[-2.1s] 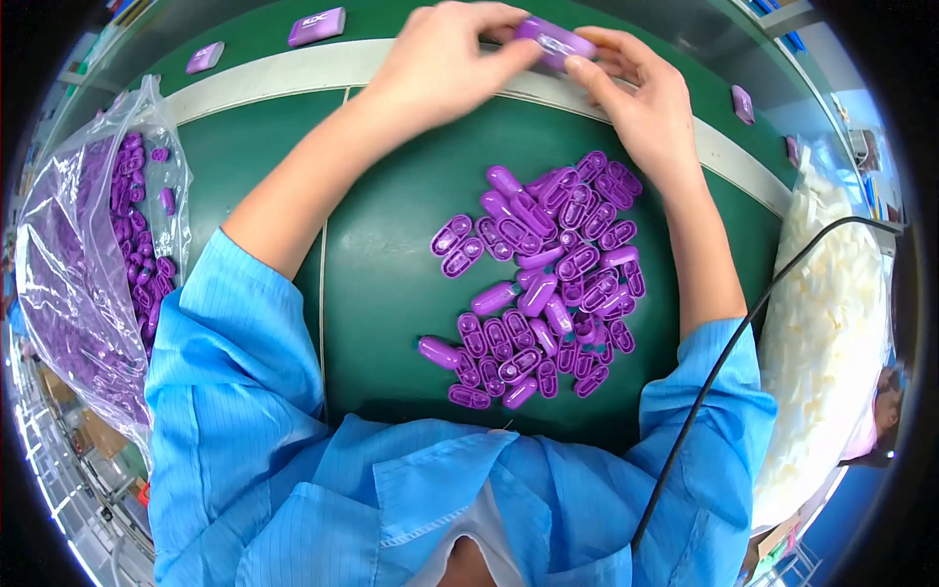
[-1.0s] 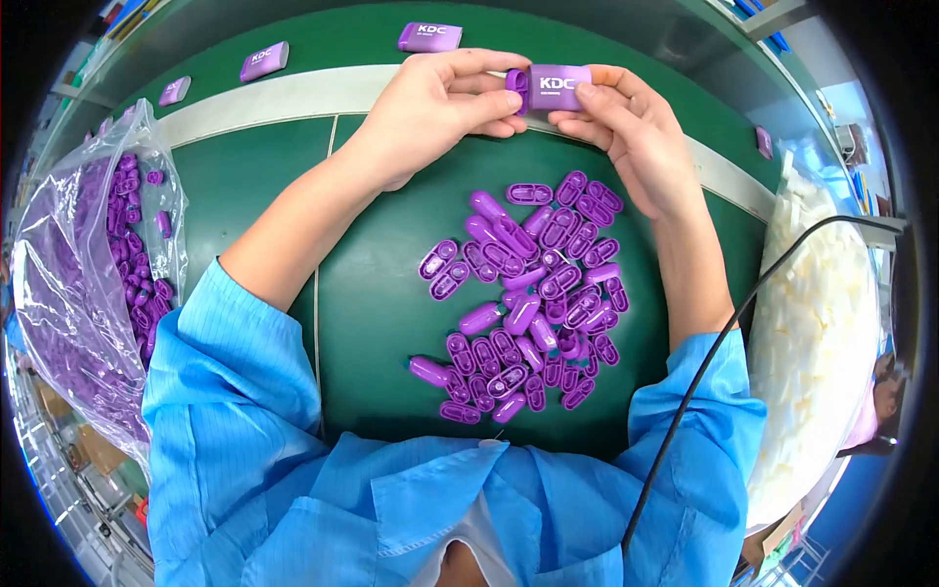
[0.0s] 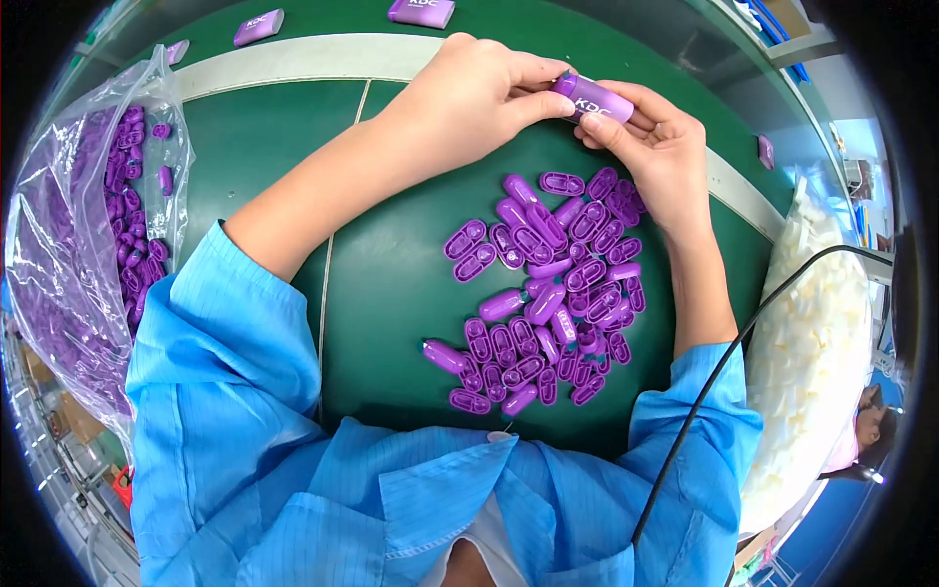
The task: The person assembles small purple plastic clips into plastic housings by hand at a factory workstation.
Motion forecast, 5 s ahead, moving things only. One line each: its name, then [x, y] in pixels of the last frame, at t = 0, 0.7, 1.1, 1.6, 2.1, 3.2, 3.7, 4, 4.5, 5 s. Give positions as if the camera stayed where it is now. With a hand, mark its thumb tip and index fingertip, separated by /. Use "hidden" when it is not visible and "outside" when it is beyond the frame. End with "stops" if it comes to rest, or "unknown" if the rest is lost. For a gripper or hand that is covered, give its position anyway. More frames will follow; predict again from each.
purple KDC housing: [596, 101] [504, 26] [373, 13] stops
purple KDC housing: [764, 151] [764, 151] [738, 114] [631, 101] [635, 103] [604, 86] [627, 115] [606, 94] outside outside
purple oval clip: [565, 87] [476, 18] [351, 13] [351, 13] [351, 13] [351, 13] [351, 13] [351, 13] [351, 13] hidden
purple oval clip: [562, 183] [562, 183] [563, 187] [570, 86] [573, 85] [576, 81] [607, 103] [575, 76] [514, 12] outside
left hand: [560, 105]/[569, 75] [514, 24]/outside [557, 181]/[574, 163] [567, 96]/[571, 55] [567, 106]/[569, 87] [553, 110]/[589, 86] [602, 139]/[609, 106] [601, 111]/[609, 78] [487, 46]/[485, 23] [504, 233]/[513, 203]
right hand: [590, 118]/[587, 86] [654, 71]/[660, 59] [727, 109]/[745, 100] [615, 104]/[597, 89] [604, 115]/[596, 85] [620, 100]/[597, 99] [642, 128]/[613, 117] [634, 115]/[611, 104] [720, 124]/[710, 113] [682, 118]/[674, 110]

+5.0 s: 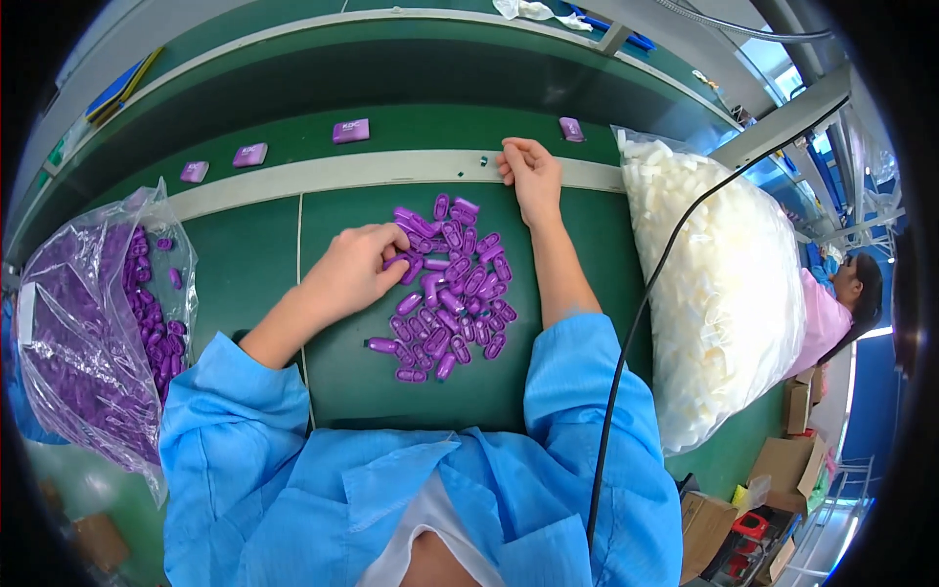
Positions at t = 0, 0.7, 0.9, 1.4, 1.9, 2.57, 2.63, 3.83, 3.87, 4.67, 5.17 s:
purple KDC housing: [571, 129] [485, 150] [461, 161] [458, 164] [453, 164] [451, 152] [446, 145] [357, 126] stops
purple KDC housing: hidden hidden hidden [541, 119] [541, 119] [541, 119] [541, 119] [430, 149] [429, 149] [429, 156] [451, 151]
purple oval clip: [396, 261] [438, 154] [436, 154] [440, 162] [437, 162] [437, 151] [431, 143] [343, 128] stops
purple oval clip: hidden hidden hidden hidden hidden hidden hidden [402, 170] [402, 170] [415, 182] [417, 194]
purple oval clip: hidden hidden hidden hidden hidden hidden hidden [419, 164] [417, 163] [407, 169] [401, 173]
left hand: [401, 264]/[402, 245] [441, 164]/[447, 154] [439, 163]/[445, 153] [443, 172]/[444, 155] [445, 173]/[446, 155] [442, 162]/[441, 143] [439, 150]/[439, 135] [436, 176]/[440, 165] [435, 176]/[440, 165] [423, 194]/[427, 151] [411, 177]/[408, 165]
right hand: [510, 145]/[505, 142] [484, 144]/[486, 154] [468, 165]/[465, 160] [466, 177]/[464, 163] [466, 179]/[464, 164] [460, 167]/[459, 155] [457, 156]/[455, 147] [471, 150]/[459, 146] [468, 153]/[458, 148] [451, 170]/[448, 158] [470, 155]/[466, 151]

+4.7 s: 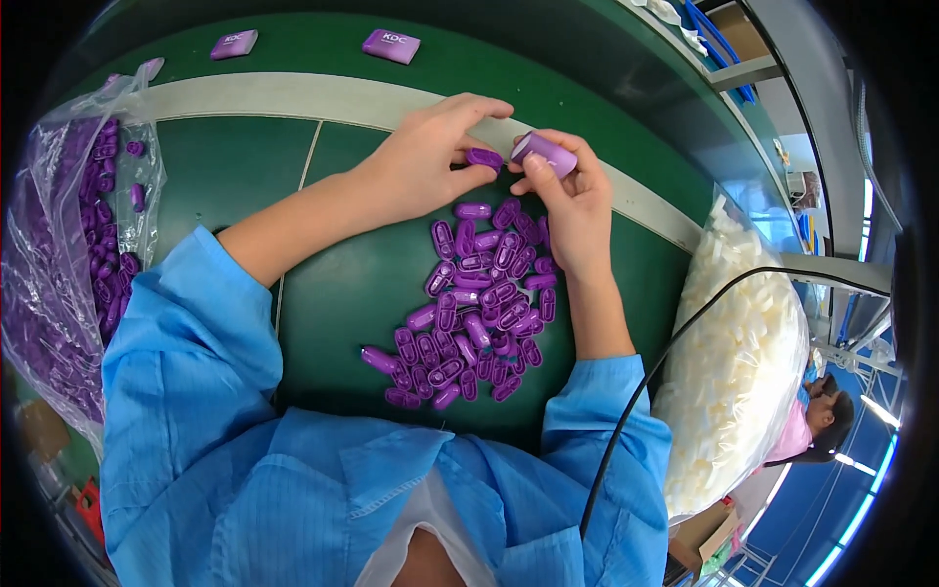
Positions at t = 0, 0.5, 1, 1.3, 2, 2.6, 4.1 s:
purple KDC housing: [544, 156] [564, 151] [570, 158] [571, 146] [554, 149] [543, 154] [299, 51]
purple oval clip: [484, 158] [482, 176] [482, 176] [482, 176] [482, 176] hidden [493, 187]
purple oval clip: [478, 136] [467, 136] [481, 136] [532, 139] [529, 132] [521, 143] [425, 61]
left hand: [483, 170]/[509, 119] [474, 143]/[475, 125] [478, 147]/[485, 122] [529, 161]/[538, 138] [521, 151]/[527, 133] [519, 170]/[521, 143] [476, 191]/[474, 175]
right hand: [532, 157]/[531, 137] [559, 146]/[552, 135] [567, 150]/[557, 132] [572, 149]/[563, 128] [545, 156]/[546, 133] [540, 164]/[545, 141] [625, 138]/[621, 133]

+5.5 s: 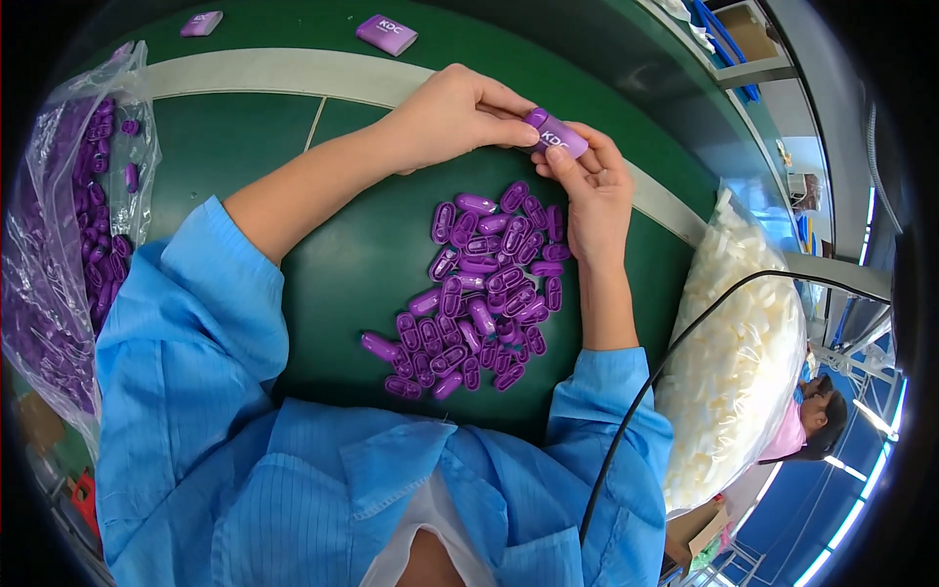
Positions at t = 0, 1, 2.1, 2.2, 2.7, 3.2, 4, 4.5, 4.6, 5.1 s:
purple KDC housing: [560, 138] [558, 137] [528, 149] [542, 136] [484, 53] [249, 21] stops
purple KDC housing: hidden [700, 170] [700, 170] [700, 170] [700, 170] [687, 155] [561, 142] [553, 141] [553, 145] [549, 125]
purple oval clip: hidden hidden hidden hidden [498, 189] [506, 208] [531, 121] [528, 125] [531, 132] [529, 112]
left hand: [529, 135]/[536, 115] [514, 139]/[545, 102] [521, 83]/[528, 144] [537, 84]/[538, 115] [483, 62]/[484, 40] [498, 214]/[501, 193] [525, 129]/[537, 104] [525, 148]/[533, 118] [526, 153]/[539, 118] [524, 126]/[530, 100]
right hand: [551, 148]/[558, 125] [563, 137]/[557, 127] [509, 156]/[502, 127] [524, 140]/[519, 121] [666, 139]/[663, 135] [678, 160]/[696, 151] [546, 148]/[546, 127] [544, 154]/[549, 129] [546, 156]/[551, 130] [555, 137]/[559, 116]

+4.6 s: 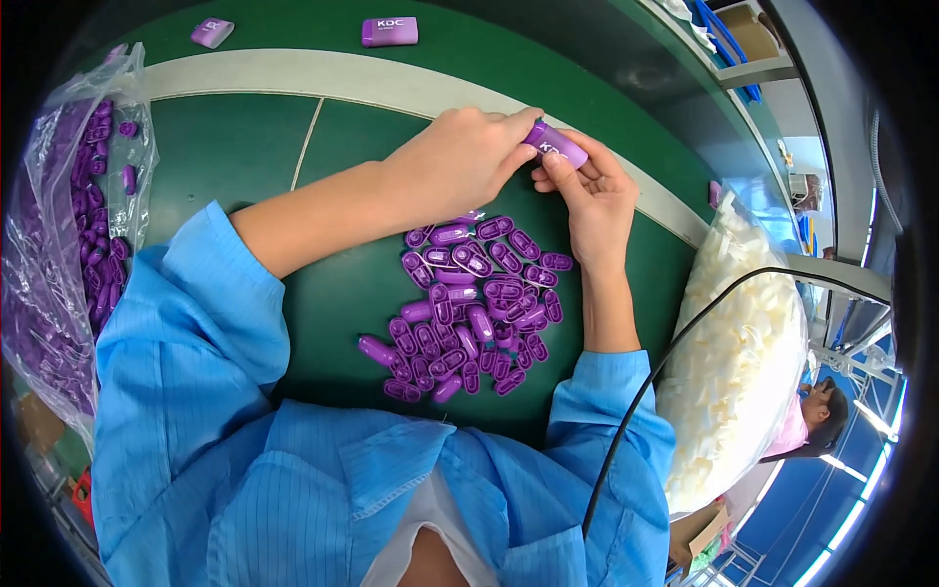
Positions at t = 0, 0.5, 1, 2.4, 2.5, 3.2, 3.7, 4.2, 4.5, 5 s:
purple KDC housing: [558, 145] [553, 125] [405, 35] stops
purple KDC housing: [714, 194] [714, 194] hidden [556, 141] [554, 142] [548, 120] [473, 46] stops
purple KDC housing: hidden hidden hidden [719, 187] [719, 187] [719, 187] [719, 187] [719, 187] [703, 163] [653, 123]
purple oval clip: [534, 132] [532, 111] [384, 30] [384, 30] [384, 30] [384, 30] hidden hidden hidden hidden
purple oval clip: hidden hidden hidden [531, 124] [530, 125] [527, 108] [454, 37] stops
purple oval clip: hidden hidden hidden hidden hidden hidden hidden [500, 186] [512, 164] [521, 143]
left hand: [529, 153]/[542, 117] [527, 125]/[533, 99] [461, 172]/[482, 165] [520, 132]/[532, 113] [520, 132]/[531, 113] [524, 122]/[527, 92] [415, 156]/[455, 151] [485, 194]/[493, 174] [491, 172]/[509, 158] [483, 161]/[494, 150]
right hand: [549, 156]/[554, 130] [558, 137]/[562, 115] [690, 160]/[689, 154] [547, 149]/[545, 132] [548, 153]/[547, 134] [558, 137]/[561, 118] [686, 154]/[682, 146] [661, 144]/[657, 138] [685, 150]/[692, 144] [653, 131]/[663, 123]

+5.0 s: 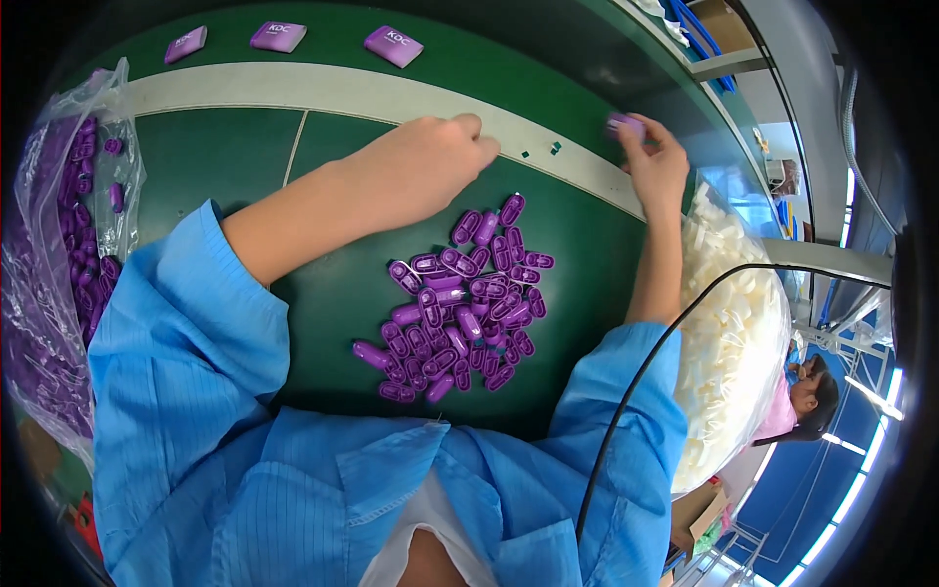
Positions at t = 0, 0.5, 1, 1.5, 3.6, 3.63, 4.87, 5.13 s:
purple KDC housing: [627, 128] [541, 152] [523, 154] [517, 124] [367, 51] stops
purple KDC housing: hidden hidden [690, 183] [690, 183] [533, 154] [532, 155] [524, 161] [526, 163]
purple oval clip: [501, 150] [509, 129] [505, 139] [497, 106] [349, 47] [349, 47] [349, 47] hidden
purple oval clip: hidden [515, 209] [515, 209] [515, 209] [501, 125] [501, 123] [503, 146] [510, 149]
left hand: [465, 168]/[476, 157] [500, 140]/[510, 121] [493, 165]/[505, 127] [490, 114]/[493, 94] [495, 142]/[499, 120] [495, 141]/[500, 120] [497, 162]/[501, 135] [500, 172]/[501, 146]
right hand: [628, 131]/[639, 123] [526, 159]/[524, 140] [523, 166]/[528, 144] [550, 145]/[548, 128] [526, 164]/[529, 141] [525, 165]/[528, 142] [517, 174]/[521, 148] [524, 175]/[529, 148]

